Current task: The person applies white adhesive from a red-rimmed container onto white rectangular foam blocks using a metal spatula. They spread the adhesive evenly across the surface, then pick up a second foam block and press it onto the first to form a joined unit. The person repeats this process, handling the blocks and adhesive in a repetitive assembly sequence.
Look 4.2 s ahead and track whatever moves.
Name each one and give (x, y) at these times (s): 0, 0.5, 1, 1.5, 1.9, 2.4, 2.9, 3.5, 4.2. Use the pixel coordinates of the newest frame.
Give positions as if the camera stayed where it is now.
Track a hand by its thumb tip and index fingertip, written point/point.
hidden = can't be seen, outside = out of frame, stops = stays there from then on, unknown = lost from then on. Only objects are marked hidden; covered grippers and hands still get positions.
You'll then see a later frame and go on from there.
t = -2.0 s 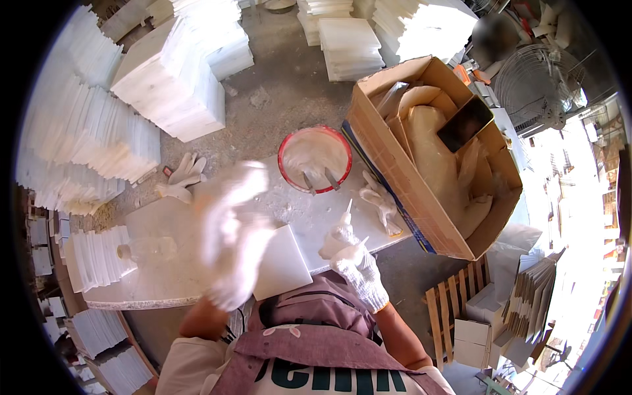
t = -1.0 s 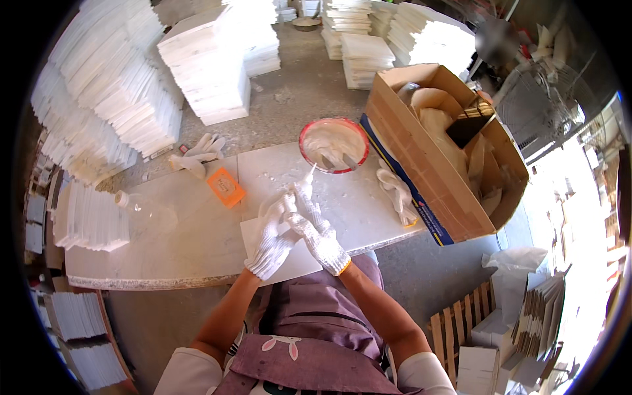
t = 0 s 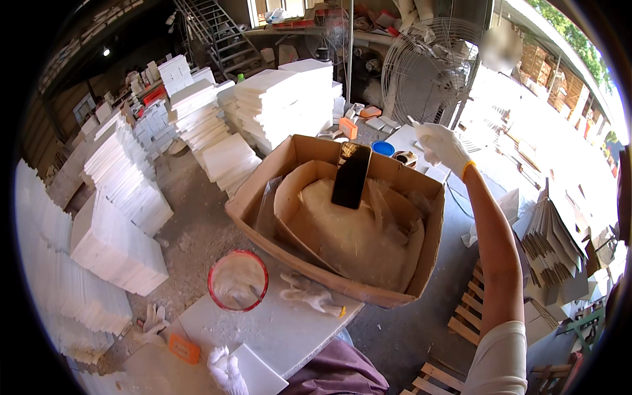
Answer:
flat metal blade: (255, 292) (255, 292) (255, 292) (250, 284) (245, 277) (313, 334) (311, 342) (308, 337) (302, 350)
small white glue bottle with red label: (220, 359) (221, 363) (221, 366) (224, 350) (266, 356) (324, 362) stops
small white glue bottle with nozzle: (423, 133) (351, 133) hidden hidden hidden hidden hidden hidden hidden
left hand: (233, 359)/(219, 351) (233, 352)/(222, 344) (236, 368)/(227, 361) (241, 359)/(220, 348) (280, 368)/(269, 353) (336, 364)/(334, 356) (329, 366)/(333, 364) (330, 373)/(335, 372) (328, 369)/(334, 373)
right hand: (422, 138)/(420, 138) (354, 133)/(353, 127) (295, 139)/(291, 122) (257, 292)/(255, 288) (263, 282)/(257, 271) (334, 339)/(333, 332) (328, 343)/(326, 334) (326, 345)/(315, 330) (322, 359)/(308, 344)

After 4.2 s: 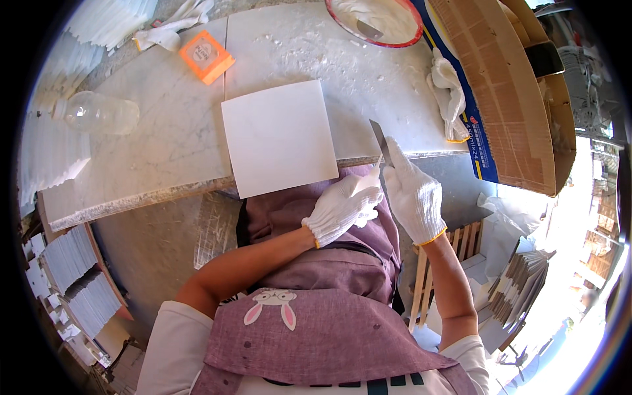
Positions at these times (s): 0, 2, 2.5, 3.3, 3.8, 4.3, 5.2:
left hand: (378, 188)/(375, 197) (377, 192)/(374, 192) (367, 189)/(374, 194) (378, 194)/(375, 190) (370, 191)/(374, 197) (376, 197)/(374, 196) (368, 187)/(363, 181)

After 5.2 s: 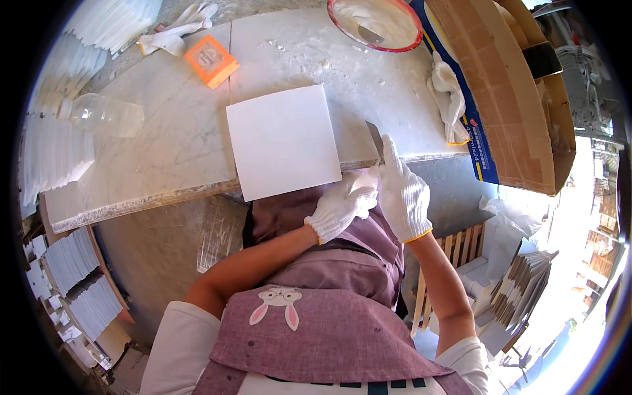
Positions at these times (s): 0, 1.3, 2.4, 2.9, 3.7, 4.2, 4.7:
flat metal blade: (376, 141) (417, 106) (352, 77) (305, 67) (328, 20) (353, 18) (345, 12)
flat metal blade: (370, 36) (370, 36) (370, 36) (370, 36) (376, 40) (357, 30) (387, 36)
small white glue bottle with red label: (369, 179) (247, 125) (174, 110) stops
left hand: (370, 189)/(365, 183) (266, 147)/(267, 114) (228, 164)/(206, 138) (315, 106)/(322, 97) (308, 28)/(306, 35) (332, 14)/(326, 24) (305, 12)/outside
right hand: (385, 176)/(387, 139) (410, 134)/(395, 137) (364, 114)/(361, 90) (353, 118)/(356, 80) (394, 50)/(391, 43) (384, 37)/(378, 28) (399, 46)/(397, 33)

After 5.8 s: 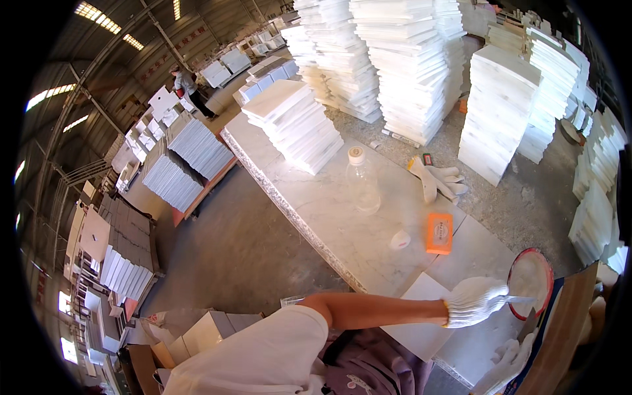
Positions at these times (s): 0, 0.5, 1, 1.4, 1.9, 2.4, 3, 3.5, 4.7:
flat metal blade: (519, 299) (474, 319) (474, 319) (474, 318) (469, 319) (468, 319) (473, 317) stops
flat metal blade: (528, 324) (489, 323) (474, 314) (467, 311) (477, 312) (480, 313) (471, 310) (470, 310) (464, 310)
left hand: (500, 303)/(498, 301) (459, 324)/(456, 325) (461, 323)/(454, 327) (459, 320)/(453, 324) (459, 322)/(454, 325) (458, 321)/(454, 325) stops
right hand: (518, 342)/(529, 334) (483, 345)/(484, 338) (463, 336)/(475, 321) (460, 334)/(471, 318) (466, 331)/(474, 317) (472, 332)/(478, 318) (462, 332)/(475, 317) (455, 332)/(469, 316) (466, 332)/(472, 317)

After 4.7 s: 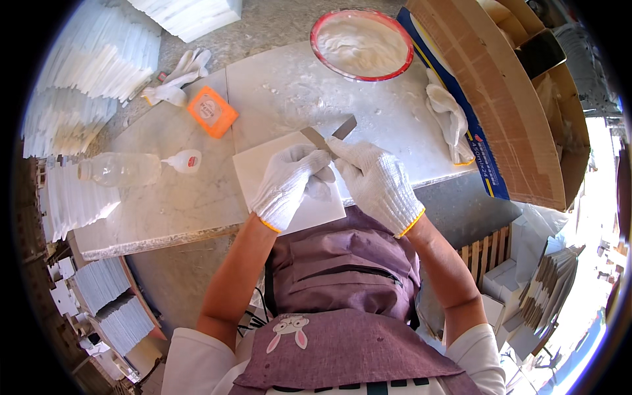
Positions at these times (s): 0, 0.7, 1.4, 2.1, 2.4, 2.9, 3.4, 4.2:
flat metal blade: (341, 132) (334, 140) (333, 139) (340, 133) (341, 131) (343, 138) (349, 146) (354, 139)
flat metal blade: (317, 140) (338, 129) (336, 126) (314, 137) (321, 134) (364, 119) (341, 149) (335, 143)
left hand: (323, 152)/(326, 159) (321, 151)/(326, 159) (317, 152)/(323, 157) (320, 152)/(325, 158) (320, 152)/(326, 159) (317, 162)/(322, 143) (316, 170)/(326, 146) (321, 164)/(328, 145)
right hand: (349, 155)/(339, 135) (358, 151)/(352, 130) (349, 152)/(343, 129) (342, 160)/(336, 139) (342, 158)/(336, 135) (382, 147)/(376, 127) (366, 172)/(358, 150) (355, 168)/(352, 146)

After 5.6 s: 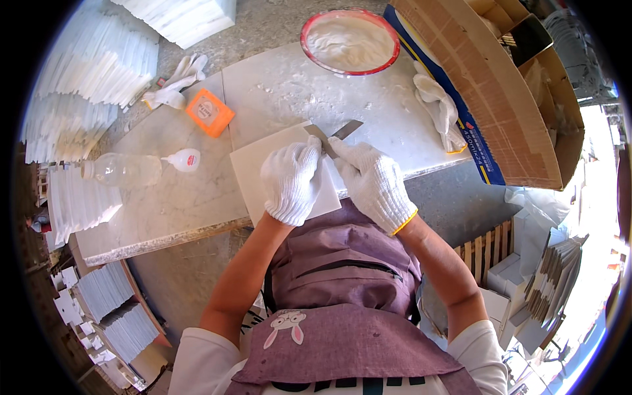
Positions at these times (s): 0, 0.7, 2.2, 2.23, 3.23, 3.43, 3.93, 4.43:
flat metal blade: (343, 133) (335, 139) (328, 113) (327, 112) (309, 91) (305, 86) (348, 105) (355, 104)
flat metal blade: (320, 138) (339, 129) (354, 116) (359, 111) (372, 109) (384, 108) (384, 109) (372, 113)
left hand: (315, 157)/(319, 140) (316, 155)/(319, 141) (311, 147)/(303, 135) (319, 155)/(311, 140) (315, 136)/(311, 121) (298, 117)/(292, 106) (321, 132)/(314, 119) (332, 138)/(329, 135)
right hand: (345, 159)/(338, 139) (354, 154)/(347, 134) (372, 145)/(373, 118) (371, 144)/(374, 116) (380, 146)/(396, 108) (389, 144)/(405, 109) (384, 148)/(408, 111) (376, 152)/(403, 111)

